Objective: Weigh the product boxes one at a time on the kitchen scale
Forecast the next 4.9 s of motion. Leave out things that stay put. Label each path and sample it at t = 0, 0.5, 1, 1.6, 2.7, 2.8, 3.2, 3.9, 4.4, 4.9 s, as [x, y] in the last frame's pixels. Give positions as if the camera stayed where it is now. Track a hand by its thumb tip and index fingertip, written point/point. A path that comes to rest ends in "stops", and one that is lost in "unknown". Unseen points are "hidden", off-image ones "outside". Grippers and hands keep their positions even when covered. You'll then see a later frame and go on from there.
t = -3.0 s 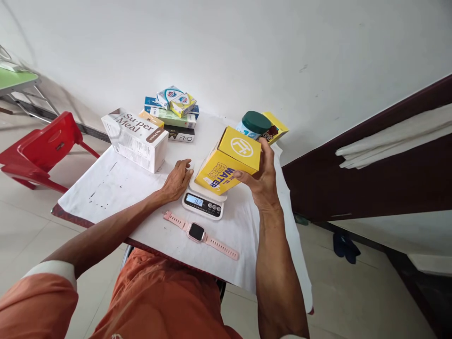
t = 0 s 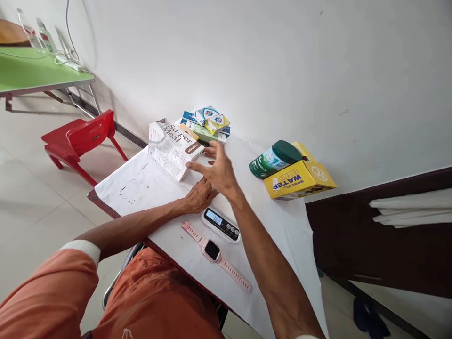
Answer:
white Super Meal box: [174, 149] [179, 151] [273, 175] [255, 191] [251, 191] [250, 190] [263, 191] [281, 179] stops
right hand: [189, 163]/[207, 141] [186, 159]/[203, 148] [285, 200]/[310, 181] [274, 212]/[286, 188] [287, 221]/[277, 208] [279, 219]/[279, 200] [278, 206]/[284, 198] [282, 193]/[300, 193] [281, 191]/[294, 188] [266, 178]/[294, 166]

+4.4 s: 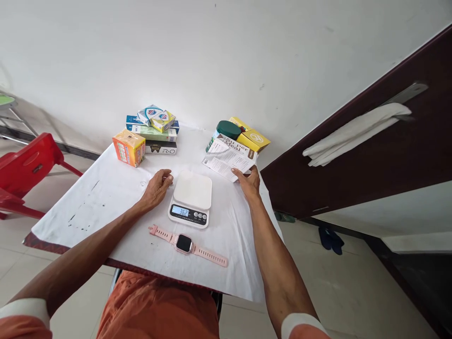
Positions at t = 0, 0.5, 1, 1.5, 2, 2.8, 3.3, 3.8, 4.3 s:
small orange box: [129, 148] [129, 148] [129, 150] [155, 146] [201, 184] [201, 183] [201, 180] [230, 183] [259, 176]
right hand: [233, 168]/[243, 162] [211, 162]/[229, 145] [123, 157]/[136, 141] [150, 158]/[168, 141] [196, 192]/[213, 176] [230, 192]/[224, 200] [211, 191]/[218, 173] [226, 192]/[238, 183] [251, 178]/[269, 183]

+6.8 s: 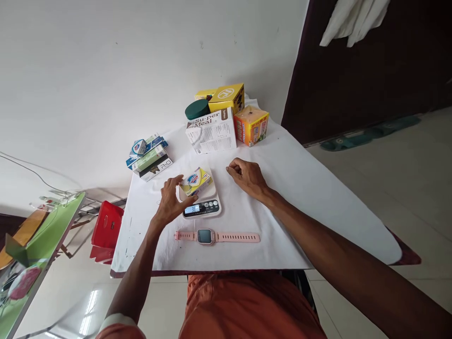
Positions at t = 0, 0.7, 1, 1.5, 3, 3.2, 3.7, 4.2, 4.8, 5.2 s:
yellow and white soap box: [196, 182] [196, 180] [193, 175] [205, 110] [204, 116] stops
blue and white soap box: [139, 147] [139, 147] [139, 147] [139, 147] [181, 170] [195, 181] [195, 181] [196, 179] [204, 100] [203, 104]
left hand: [194, 194]/[185, 177] [196, 189]/[185, 173] [196, 181]/[188, 172] [206, 119]/[200, 108] [181, 178]/[173, 166] [195, 190]/[190, 176] [190, 181]/[173, 154] [198, 186]/[192, 175] [206, 103]/[199, 99] [193, 112]/[179, 101]
right hand: [228, 168]/[230, 172] [227, 174]/[226, 177] stops

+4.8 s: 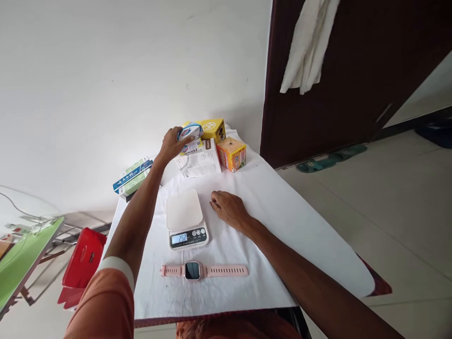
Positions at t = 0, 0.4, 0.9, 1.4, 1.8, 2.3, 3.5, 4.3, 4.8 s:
light green toothpaste box: [133, 184] [133, 184] [133, 184] [133, 184] [137, 183] hidden [178, 208] [202, 182] [234, 177]
left hand: [191, 136]/[185, 131] [179, 143]/[167, 132] [143, 190]/[135, 183] stops
right hand: [213, 202]/[213, 204] [214, 202]/[214, 204] [213, 203]/[214, 206] [213, 203]/[215, 206] [213, 204]/[214, 206] [213, 203]/[214, 207] [221, 205]/[221, 204] [215, 213]/[218, 218] [214, 215]/[216, 220]

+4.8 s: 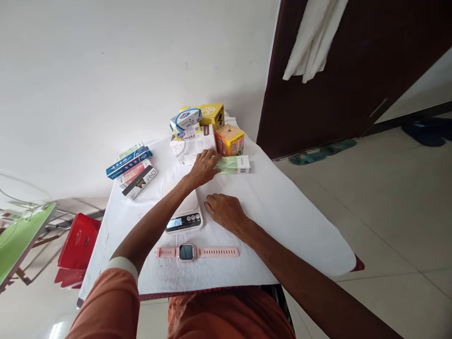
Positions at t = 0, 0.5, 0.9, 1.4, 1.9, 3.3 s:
black and white R&O box: [140, 182] [143, 178] [144, 180] [176, 190] [174, 193] [226, 155]
left hand: [220, 171]/[223, 160] [145, 183]/[139, 177] [144, 186]/[140, 184] [169, 196]/[166, 190] [161, 192]/[154, 178] [218, 155]/[218, 161]

